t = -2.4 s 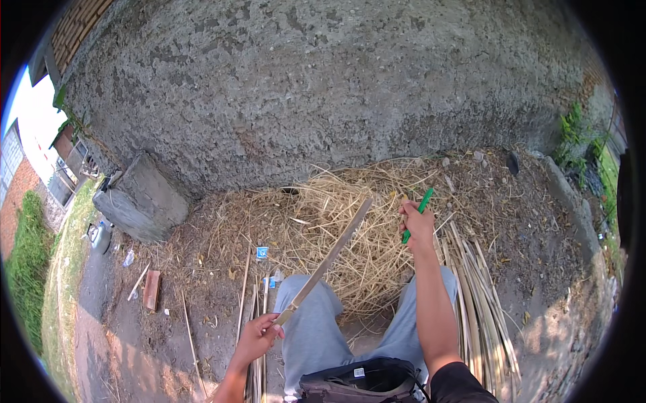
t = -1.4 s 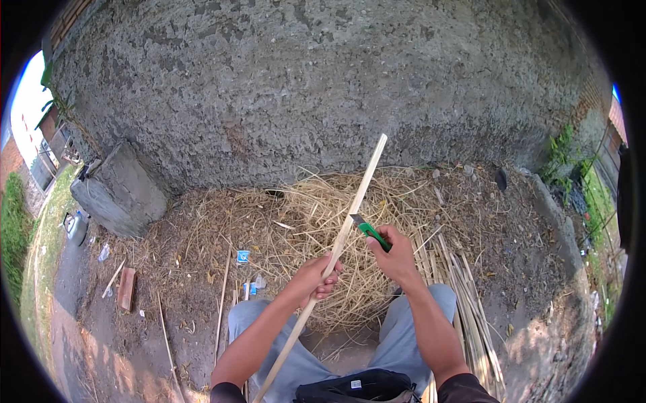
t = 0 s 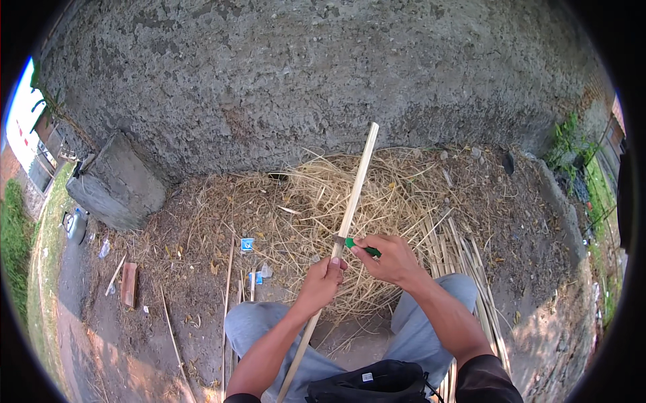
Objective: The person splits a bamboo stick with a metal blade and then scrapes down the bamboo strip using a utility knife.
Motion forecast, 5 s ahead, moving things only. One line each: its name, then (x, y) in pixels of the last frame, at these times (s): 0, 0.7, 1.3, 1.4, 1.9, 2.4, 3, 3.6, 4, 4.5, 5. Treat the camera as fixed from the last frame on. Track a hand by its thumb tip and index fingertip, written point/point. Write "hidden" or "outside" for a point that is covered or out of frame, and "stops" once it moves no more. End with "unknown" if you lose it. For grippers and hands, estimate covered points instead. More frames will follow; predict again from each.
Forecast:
long flat bamboo strip: (335, 257) (327, 257) (323, 254) (322, 255) (331, 264) (332, 290) (313, 300) (332, 248) (334, 254) (329, 261) (330, 264)
green utility knife: (363, 248) (352, 249) (347, 247) (347, 248) (361, 233) (382, 214) (414, 222) (403, 202) (363, 242) (358, 250) (360, 252)
left hand: (336, 258)/(343, 269) (328, 267)/(325, 279) (325, 267)/(323, 278) (324, 267)/(321, 278) (330, 279)/(324, 289) (329, 306)/(321, 314) (308, 314)/(307, 323) (326, 258)/(337, 268) (327, 255)/(337, 264) (344, 273)/(333, 279) (345, 277)/(333, 283)
right hand: (356, 251)/(361, 246) (349, 253)/(352, 247) (343, 250)/(346, 245) (343, 250)/(347, 246) (357, 232)/(360, 229) (380, 214)/(383, 212) (411, 222)/(415, 223) (389, 206)/(398, 204) (364, 244)/(369, 241) (360, 250)/(364, 248) (356, 253)/(356, 250)

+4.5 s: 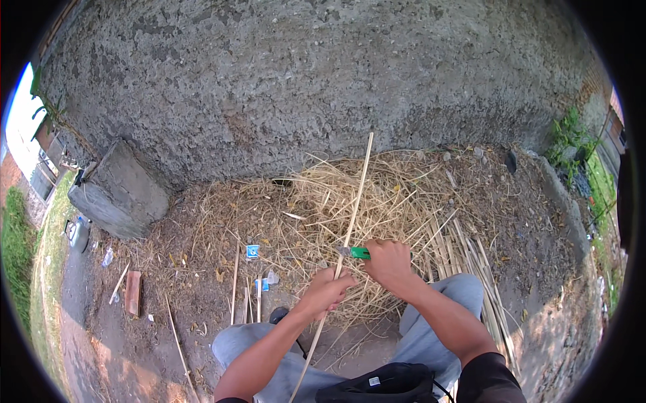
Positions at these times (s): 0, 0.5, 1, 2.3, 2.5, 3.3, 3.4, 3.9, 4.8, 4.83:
long flat bamboo strip: (339, 266) (340, 268) (342, 272) (336, 303) (334, 292) (347, 265) (346, 264) (350, 263) (346, 268) (345, 269)
green utility knife: (367, 254) (370, 256) (371, 247) (397, 208) (424, 199) (396, 229) (391, 227) stops
left hand: (355, 277)/(344, 284) (355, 281)/(344, 288) (349, 281)/(343, 280) (337, 329)/(333, 326) (327, 330)/(322, 332) (359, 286)/(349, 290) (360, 283)/(350, 289) (350, 272)/(351, 286) (338, 258)/(343, 263) (338, 259)/(344, 264)
right hand: (370, 254)/(374, 252) (365, 257)/(365, 254) (368, 249)/(368, 249) (395, 204)/(397, 206) (419, 201)/(420, 199) (375, 215)/(378, 227) (375, 209)/(372, 224) (365, 215)/(369, 222) stops

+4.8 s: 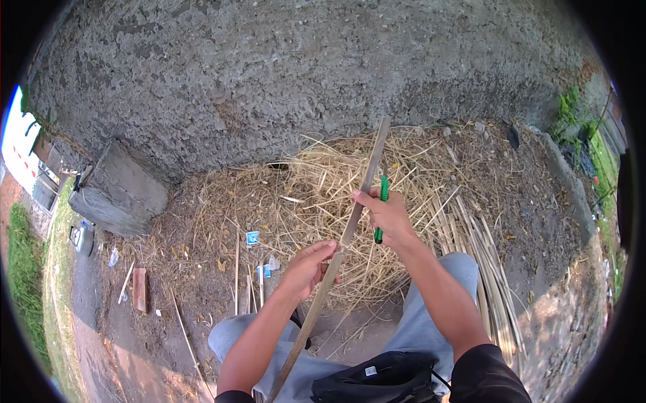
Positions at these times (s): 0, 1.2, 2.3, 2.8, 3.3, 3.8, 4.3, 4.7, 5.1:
long flat bamboo strip: (339, 254) (341, 257) (350, 252) (352, 254) (358, 251) (357, 249) (357, 248) (355, 251) (352, 253)
green utility knife: (382, 207) (370, 212) (374, 211) (375, 210) (377, 209) (378, 207) (377, 209) (374, 213) (372, 216)
left hand: (331, 243)/(338, 248) (334, 250)/(337, 252) (346, 260)/(343, 252) (343, 271)/(345, 266) (351, 272)/(351, 267) (353, 275)/(348, 266) (351, 253)/(346, 242) (355, 231)/(356, 224) (338, 217)/(340, 222)

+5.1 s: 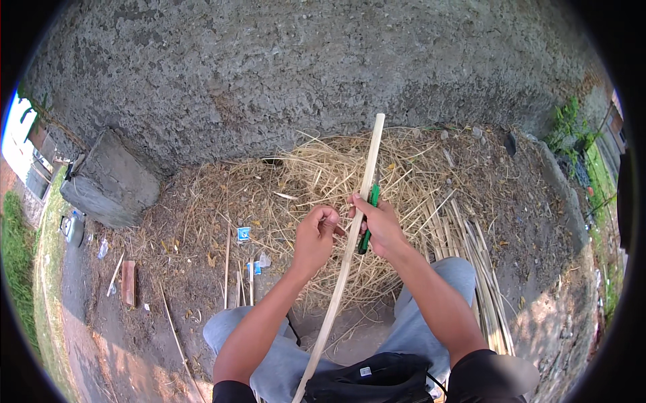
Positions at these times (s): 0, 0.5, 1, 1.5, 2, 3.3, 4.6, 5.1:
long flat bamboo strip: (348, 254) (366, 246) (372, 240) (370, 232) (396, 220) (399, 198) (379, 173) (330, 207)
green utility knife: (369, 217) (414, 177) (432, 166) (408, 190) (436, 179) (468, 176) (422, 182) (360, 257)
left hand: (335, 217)/(337, 221) (324, 236)/(345, 258) (343, 272)/(350, 273) (357, 251)/(361, 242) (362, 280)/(361, 270) (324, 245)/(319, 235) (336, 263)/(341, 280) (319, 267)/(328, 280)
right hand: (357, 195)/(350, 203) (410, 150)/(397, 151) (431, 139)/(421, 138) (398, 162)/(393, 172) (429, 152)/(424, 153) (472, 150)/(469, 151) (423, 182)/(418, 172) (358, 262)/(361, 250)

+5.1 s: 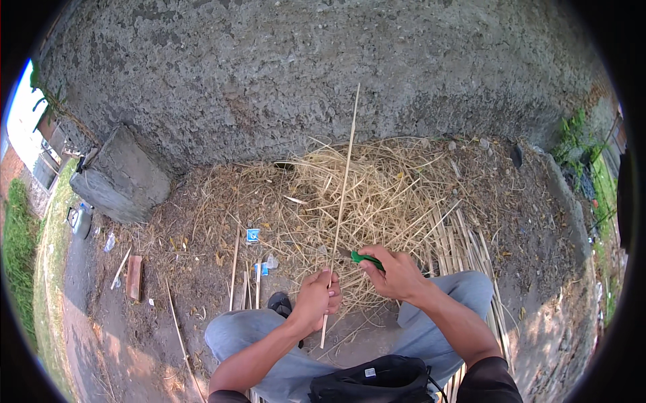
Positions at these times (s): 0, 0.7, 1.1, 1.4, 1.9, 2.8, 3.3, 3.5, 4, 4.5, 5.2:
long flat bamboo strip: (341, 212) (359, 184) (366, 198) (374, 202) (390, 215) (398, 236) (397, 232) (401, 231) (397, 225) (388, 231) (378, 227)
green utility knife: (367, 260) (361, 263) (377, 233) (390, 220) (422, 188) (449, 175) (458, 183) (458, 181) (463, 181) (452, 184) (458, 191)
left hand: (329, 268)/(336, 281) (335, 265)/(339, 280) (343, 274)/(347, 287) (345, 285)/(346, 297) (347, 304)/(344, 312) (318, 322)/(317, 326) (317, 319)/(314, 326) (314, 320)/(316, 331) (309, 309)/(304, 312) (308, 308)/(304, 315) (305, 307)/(306, 320)
right hand: (365, 264)/(368, 253) (357, 266)/(362, 260) (371, 234)/(378, 232) (382, 218)/(388, 217) (417, 185)/(422, 190) (448, 173)/(449, 182) (455, 179)/(460, 181) (455, 178)/(456, 182) (460, 178)/(464, 181) (451, 180)/(452, 183) (454, 181)/(450, 190)

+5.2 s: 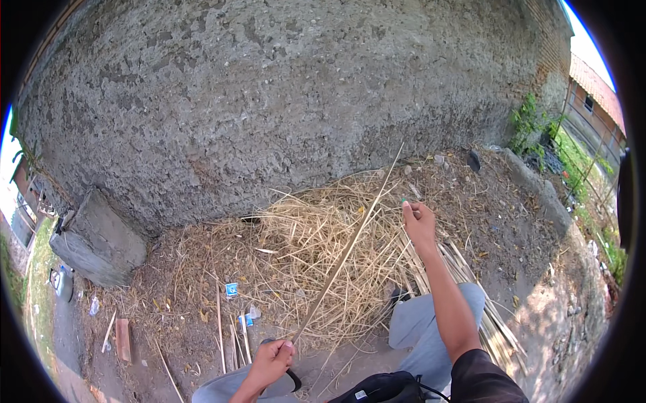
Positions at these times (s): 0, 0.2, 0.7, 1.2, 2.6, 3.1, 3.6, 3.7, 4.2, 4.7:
long flat bamboo strip: (341, 262) (344, 260) (327, 260) (317, 246) (327, 248) (327, 226) (332, 232) (334, 232) (343, 250) (351, 268)
green utility knife: (412, 212) (411, 222) (344, 288) (328, 311) (333, 300) (335, 303) (342, 288) (342, 288) (355, 252) (380, 223)
left hand: (289, 345)/(292, 357) (288, 345)/(292, 355) (311, 335)/(305, 343) (324, 329)/(310, 334) (312, 326)/(314, 334) (305, 323)/(313, 336) (312, 329)/(318, 338) (312, 330)/(318, 340) unknown
right hand: (405, 204)/(404, 213) (405, 202)/(401, 214) (338, 293)/(339, 280) (321, 316)/(327, 310) (326, 305)/(333, 299) (327, 309)/(334, 303) (335, 294)/(340, 287) (336, 291)/(340, 283) (344, 259)/(351, 257) (376, 220)/(379, 222)

